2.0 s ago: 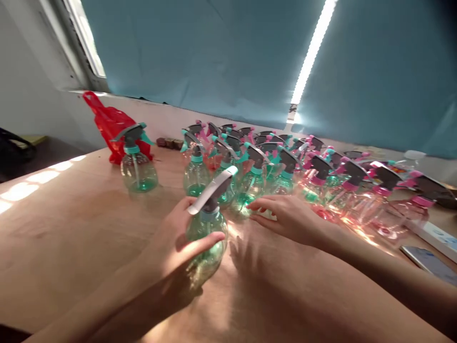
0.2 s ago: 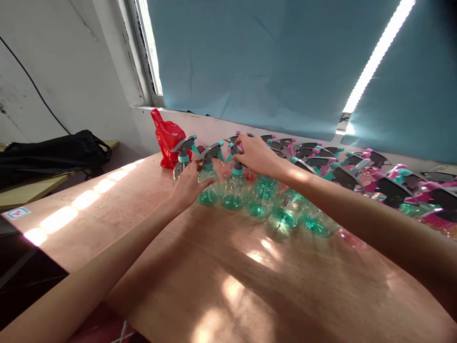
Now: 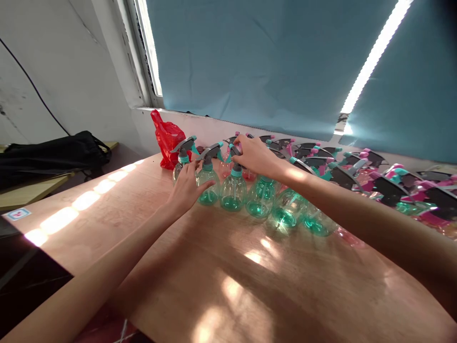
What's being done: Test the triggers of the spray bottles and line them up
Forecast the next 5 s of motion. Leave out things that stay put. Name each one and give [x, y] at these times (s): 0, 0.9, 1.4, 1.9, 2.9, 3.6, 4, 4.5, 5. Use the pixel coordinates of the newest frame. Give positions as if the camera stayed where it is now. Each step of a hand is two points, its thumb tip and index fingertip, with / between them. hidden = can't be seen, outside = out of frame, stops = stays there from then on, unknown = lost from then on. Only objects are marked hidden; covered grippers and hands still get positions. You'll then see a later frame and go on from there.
green spray bottle with grey and teal trigger: [232, 183] [267, 255] [327, 253] [373, 253] [395, 248] [398, 248] [409, 249] [405, 251] [416, 251]
left hand: [214, 181]/[203, 162] [280, 262]/[262, 218] [343, 275]/[314, 226] [401, 278]/[364, 229] [400, 239]/[421, 226] [400, 242]/[418, 232] [413, 243]/[417, 238] [416, 249]/[432, 223] [427, 248]/[442, 222]
right hand: [236, 157]/[235, 146] [256, 211]/[263, 181] [381, 247]/[354, 233] [382, 309]/[350, 231] [375, 317]/[347, 244] [375, 316]/[348, 250] [375, 314]/[347, 251] [377, 313]/[349, 251] [377, 310]/[350, 252]

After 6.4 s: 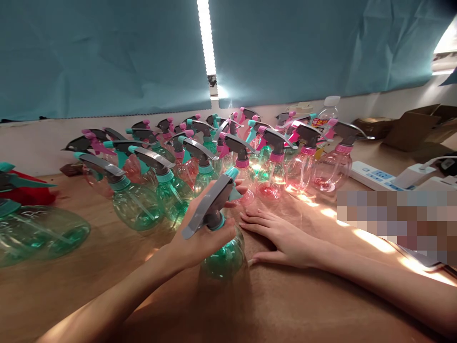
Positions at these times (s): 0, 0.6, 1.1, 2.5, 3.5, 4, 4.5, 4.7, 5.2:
left hand: [238, 220]/[254, 177] [239, 218]/[254, 188] [236, 217]/[247, 192] [239, 220]/[252, 176] [237, 219]/[250, 179] [237, 220]/[251, 181] [239, 221]/[254, 187] [232, 220]/[243, 201] [235, 219]/[248, 182]

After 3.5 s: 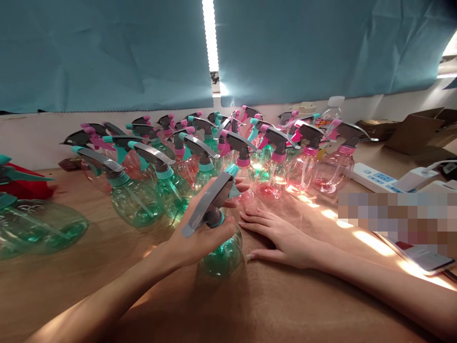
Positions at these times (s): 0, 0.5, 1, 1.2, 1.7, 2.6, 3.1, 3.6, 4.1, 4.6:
left hand: [238, 218]/[252, 178] [238, 219]/[253, 180] [240, 220]/[257, 186] [233, 219]/[244, 200] [236, 218]/[250, 181] [238, 214]/[251, 177] [236, 215]/[247, 179] [244, 215]/[257, 184] [239, 212]/[253, 180] [237, 214]/[252, 178]

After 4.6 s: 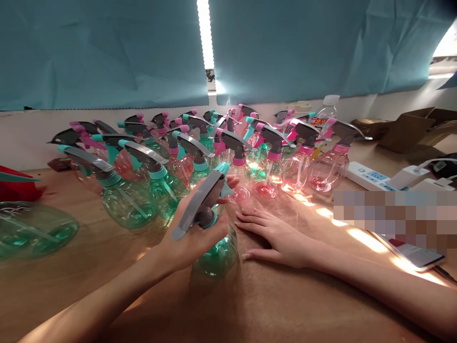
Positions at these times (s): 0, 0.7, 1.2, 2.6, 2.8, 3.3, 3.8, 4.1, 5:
green spray bottle with grey and teal trigger: [213, 234] [213, 233] [213, 235] [216, 238] [216, 239] [216, 240] [217, 244] [188, 267] [69, 221]
left hand: [231, 215]/[247, 178] [231, 215]/[247, 180] [230, 217]/[243, 179] [232, 221]/[242, 190] [232, 223]/[238, 204] [239, 221]/[245, 184] [238, 251]/[222, 192] [199, 290]/[192, 246] [72, 223]/[43, 194]
right hand: [246, 261]/[235, 224] [245, 262]/[234, 224] [245, 262]/[235, 224] [246, 262]/[234, 224] [245, 262]/[235, 224] [246, 261]/[235, 224] [245, 274]/[231, 240] [227, 252]/[225, 241] [85, 179]/[107, 166]

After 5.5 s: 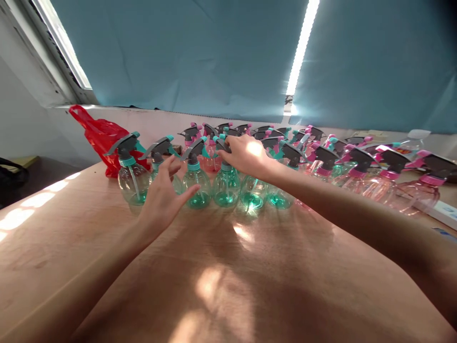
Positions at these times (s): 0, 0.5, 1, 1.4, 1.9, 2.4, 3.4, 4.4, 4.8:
green spray bottle with grey and teal trigger: [226, 177] [243, 215] [318, 233] [331, 227] [308, 218] [311, 215] stops
left hand: [199, 185]/[177, 156] [256, 238]/[237, 205] [350, 266]/[332, 222] [347, 244]/[334, 200] [360, 199]/[360, 183] [344, 200]/[359, 183] [349, 200]/[359, 186] [351, 202]/[361, 177] [353, 202]/[363, 178]
right hand: [221, 151]/[228, 152] [247, 176]/[254, 184] [379, 252]/[340, 207] [353, 259]/[332, 205] [329, 254]/[312, 207] [327, 247]/[309, 219] [330, 248]/[311, 215] [328, 245]/[310, 214] [326, 245]/[307, 216]

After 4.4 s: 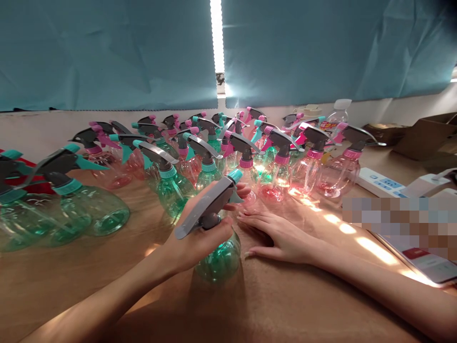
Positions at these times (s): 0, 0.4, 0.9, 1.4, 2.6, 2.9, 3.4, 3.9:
green spray bottle with grey and teal trigger: [215, 237] [216, 238] [216, 238] [216, 237] [215, 238] [214, 239] [219, 233] [221, 231]

